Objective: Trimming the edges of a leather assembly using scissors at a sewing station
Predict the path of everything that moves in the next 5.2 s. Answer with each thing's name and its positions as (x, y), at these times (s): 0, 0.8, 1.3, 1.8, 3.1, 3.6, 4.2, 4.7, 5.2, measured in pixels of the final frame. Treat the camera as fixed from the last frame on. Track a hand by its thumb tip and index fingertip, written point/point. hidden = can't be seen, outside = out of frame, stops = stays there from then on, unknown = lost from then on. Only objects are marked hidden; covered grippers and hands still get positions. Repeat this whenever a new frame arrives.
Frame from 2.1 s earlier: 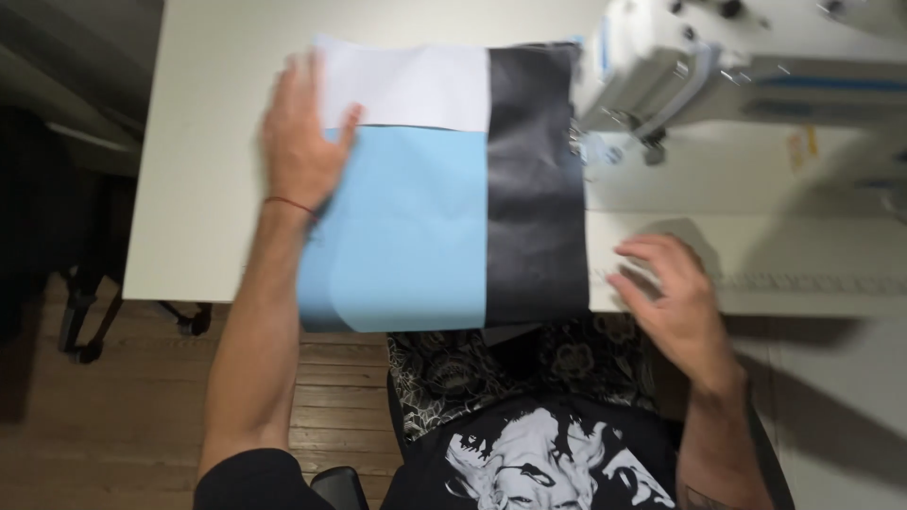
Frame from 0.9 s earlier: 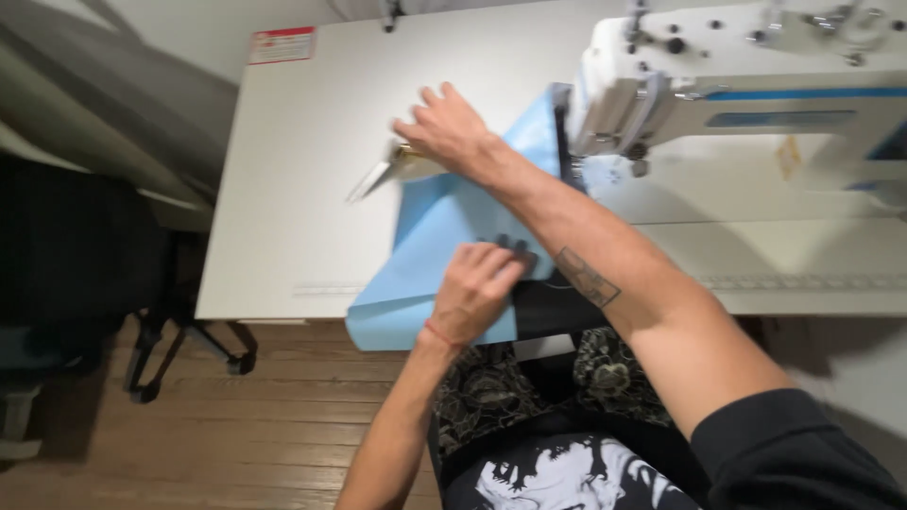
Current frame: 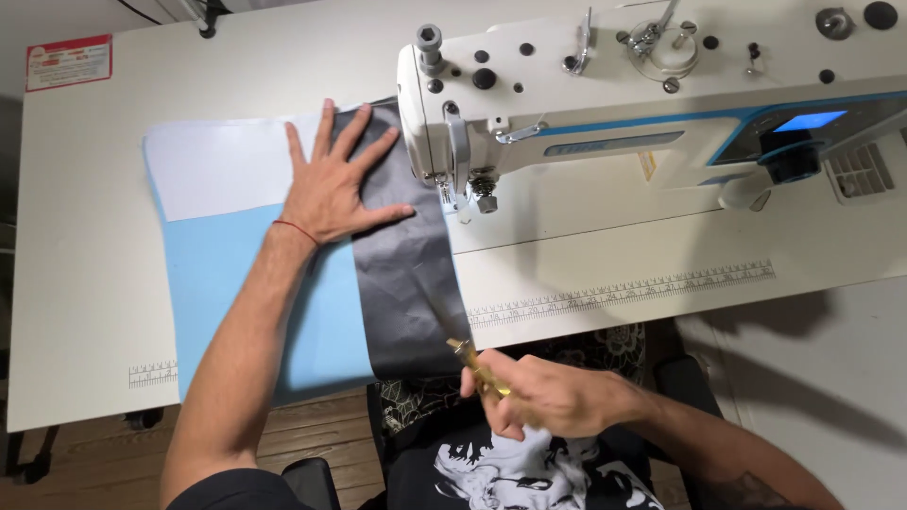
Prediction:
blue, black and white leather assembly: (312, 262) (256, 272) (245, 274) (244, 281) outside outside outside outside outside
gold-handled scissors: (462, 351) (394, 261) (400, 258) (412, 276) (351, 483) (439, 432) outside outside outside
left hand: (409, 217)/(396, 129) (312, 131)/(298, 124) (316, 146)/(288, 135) (374, 220)/(342, 220) outside outside outside outside outside
right hand: (498, 406)/(466, 398) (397, 268)/(397, 309) (412, 263)/(402, 305) (437, 289)/(425, 330) outside (433, 503)/(446, 478) outside outside outside

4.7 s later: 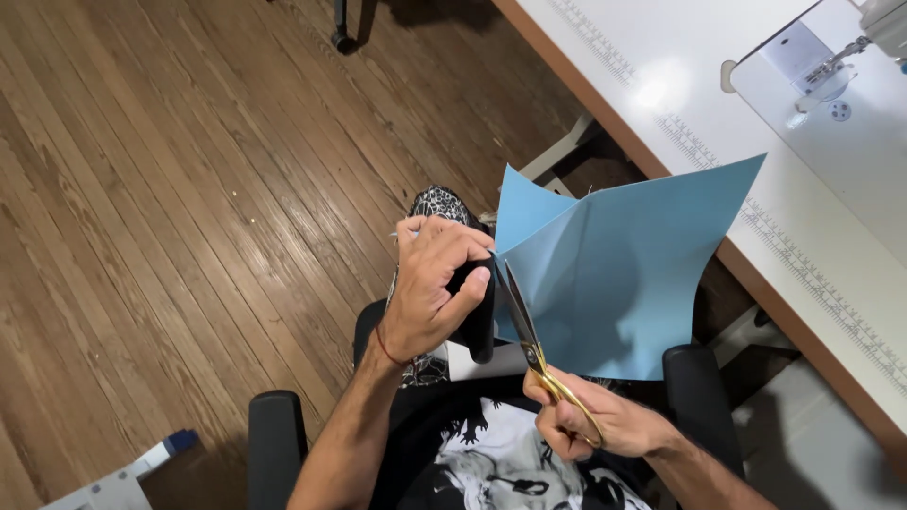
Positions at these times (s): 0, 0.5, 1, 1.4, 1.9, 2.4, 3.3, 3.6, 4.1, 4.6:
blue, black and white leather assembly: (574, 276) (569, 282) (547, 308) (532, 321) (555, 311) (578, 318) (574, 304) stops
gold-handled scissors: (536, 357) (525, 340) (630, 380) (633, 381) (567, 397) (534, 392) (528, 373) (527, 368) (528, 373) (522, 366)
left hand: (483, 264)/(481, 273) (487, 284)/(488, 288) (515, 337)/(503, 333) (510, 341)/(494, 334) (478, 290)/(478, 289) (490, 297)/(493, 296) (491, 291)/(493, 289) stops
right hand: (561, 405)/(554, 406) (524, 392)/(534, 390) (528, 340)/(580, 355) (520, 332)/(586, 343) (586, 471)/(551, 429) (541, 450)/(534, 431) (522, 427)/(533, 412) (525, 424)/(532, 409) (527, 429)/(534, 413) (514, 417)/(524, 403)

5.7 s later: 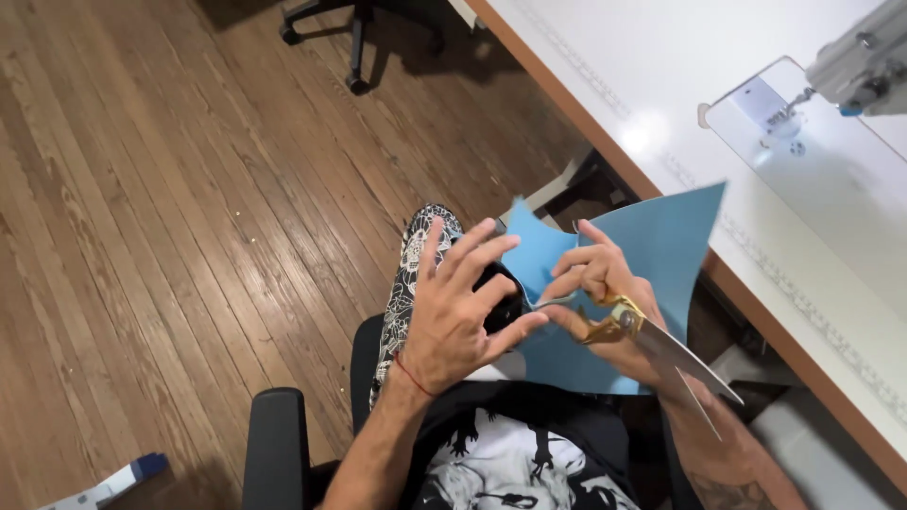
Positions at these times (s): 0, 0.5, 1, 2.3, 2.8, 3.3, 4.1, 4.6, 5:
blue, black and white leather assembly: (546, 276) (555, 307) (557, 314) (555, 310) (549, 331) (551, 357) (546, 273) (574, 299) (586, 307)
gold-handled scissors: (641, 329) (611, 402) (631, 451) (754, 455) (675, 385) (694, 327) (571, 335) (540, 378) (538, 378)
left hand: (545, 310)/(512, 293) (531, 344)/(531, 292) (576, 367)/(565, 340) (581, 371)/(575, 373) (517, 259)/(505, 248) (546, 345)/(557, 332) (493, 250)/(490, 266) (502, 265)/(500, 287) (512, 279)/(510, 295)
right hand: (536, 304)/(595, 300) (567, 318)/(600, 350) (582, 338)/(628, 376) (656, 317)/(737, 369) (585, 316)/(610, 316) (589, 334)/(609, 339) (576, 372)/(556, 389) (567, 429)/(542, 439) (547, 430)/(537, 438)

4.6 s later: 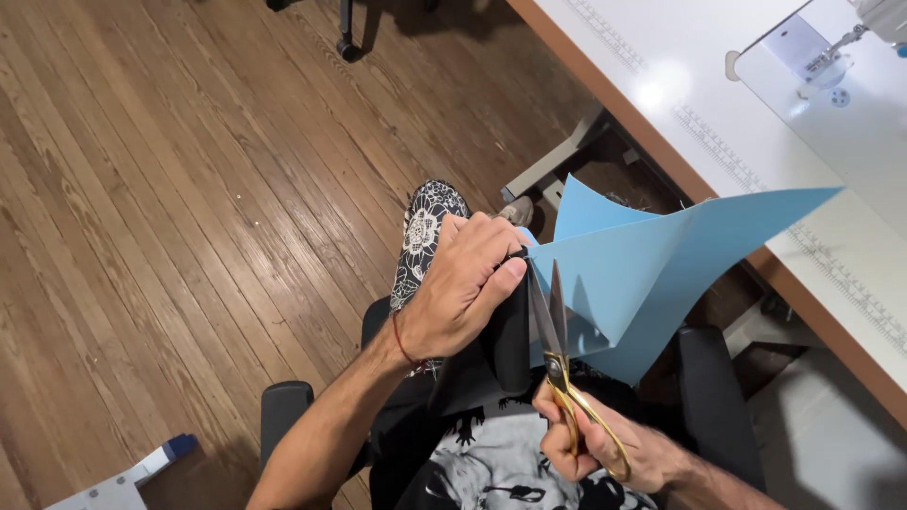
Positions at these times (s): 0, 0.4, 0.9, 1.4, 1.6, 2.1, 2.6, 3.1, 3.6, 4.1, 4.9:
blue, black and white leather assembly: (595, 290) (609, 298) (597, 290) (598, 298) (595, 299) (584, 302) (587, 285) (595, 285) (595, 285) (596, 286) (575, 306)
gold-handled scissors: (558, 368) (556, 367) (546, 381) (549, 359) (617, 365) (734, 297) (549, 359) (542, 361) (536, 354) (648, 329) (730, 261)
left hand: (515, 256)/(513, 277) (526, 271)/(524, 286) (511, 262)/(507, 286) (524, 280)/(524, 295) (522, 280)/(517, 295) (522, 290)/(504, 304) (484, 245)/(518, 253) (492, 250)/(491, 275) (493, 254)/(492, 281) (504, 261)/(511, 286) (532, 291)/(534, 280)
right hand: (589, 425)/(562, 430) (568, 424)/(557, 427) (553, 437)/(542, 439) (532, 417)/(541, 422) (574, 448)/(579, 429) (600, 259)/(676, 261) (568, 424)/(546, 412) (554, 418)/(531, 414) (531, 407)/(526, 403) (578, 409)/(595, 376) (583, 281)/(640, 257)

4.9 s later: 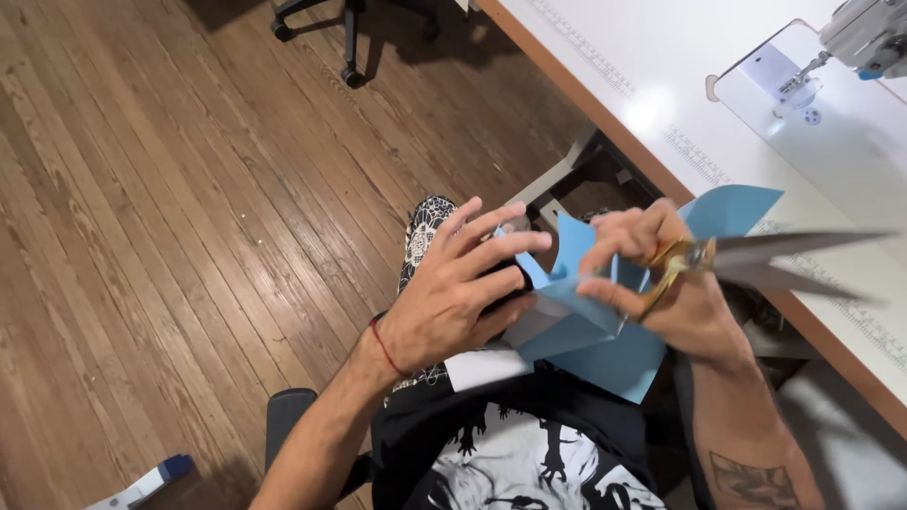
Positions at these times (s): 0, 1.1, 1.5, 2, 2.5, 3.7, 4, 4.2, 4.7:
blue, black and white leather assembly: (574, 305) (584, 281) (588, 282) (594, 278) (599, 285) (580, 279) (583, 280) (587, 281) (606, 280)
gold-handled scissors: (716, 258) (540, 353) (530, 350) (707, 365) (695, 323) (551, 368) (550, 364) (546, 364) (707, 389)
left hand: (534, 292)/(535, 281) (506, 259)/(505, 263) (515, 268)/(512, 270) (542, 311)/(530, 305) (560, 312)/(533, 300) (523, 271)/(522, 276) (529, 277)/(523, 280) (534, 286)/(527, 281) (565, 337)/(558, 326)
right hand: (581, 282)/(633, 257) (557, 406)/(538, 408) (513, 397)/(527, 402) (569, 366)/(617, 311) (574, 319)/(642, 310) (569, 427)/(563, 434) (544, 416)/(554, 419) (529, 407)/(545, 416) (573, 354)/(585, 300)

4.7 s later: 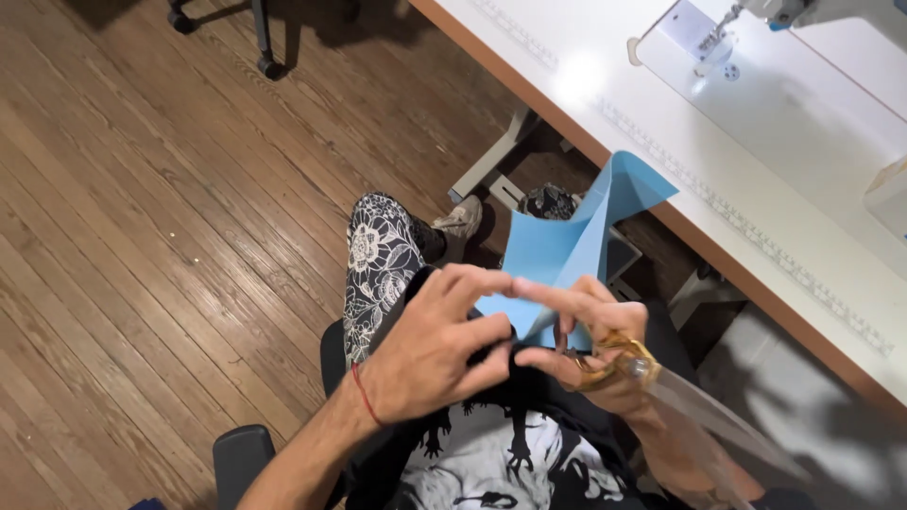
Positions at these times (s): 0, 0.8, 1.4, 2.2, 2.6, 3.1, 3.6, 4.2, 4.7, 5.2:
blue, black and white leather assembly: (546, 276) (535, 275) (513, 268) (512, 281) (506, 268) (488, 270) (499, 267) (507, 268) stops
gold-handled scissors: (655, 375) (742, 317) (504, 367) (687, 364) (650, 290) (654, 307) (499, 362) (503, 359) (502, 359) (671, 390)
left hand: (510, 341)/(503, 330) (472, 285)/(466, 287) (459, 280)/(462, 279) (485, 315)/(478, 313) (487, 324)/(467, 303) (440, 280)/(444, 283) (448, 284)/(454, 275) (457, 287)/(457, 281) (459, 292)/(460, 288) (476, 308)/(477, 304)
right hand: (522, 356)/(529, 298) (667, 374)/(633, 336) (525, 434)/(517, 422) (531, 366)/(584, 317) (516, 306)/(581, 283) (606, 358)/(579, 347) (507, 420)/(518, 412) (491, 413)/(520, 407) (493, 414)/(520, 408) (541, 381)/(607, 319)

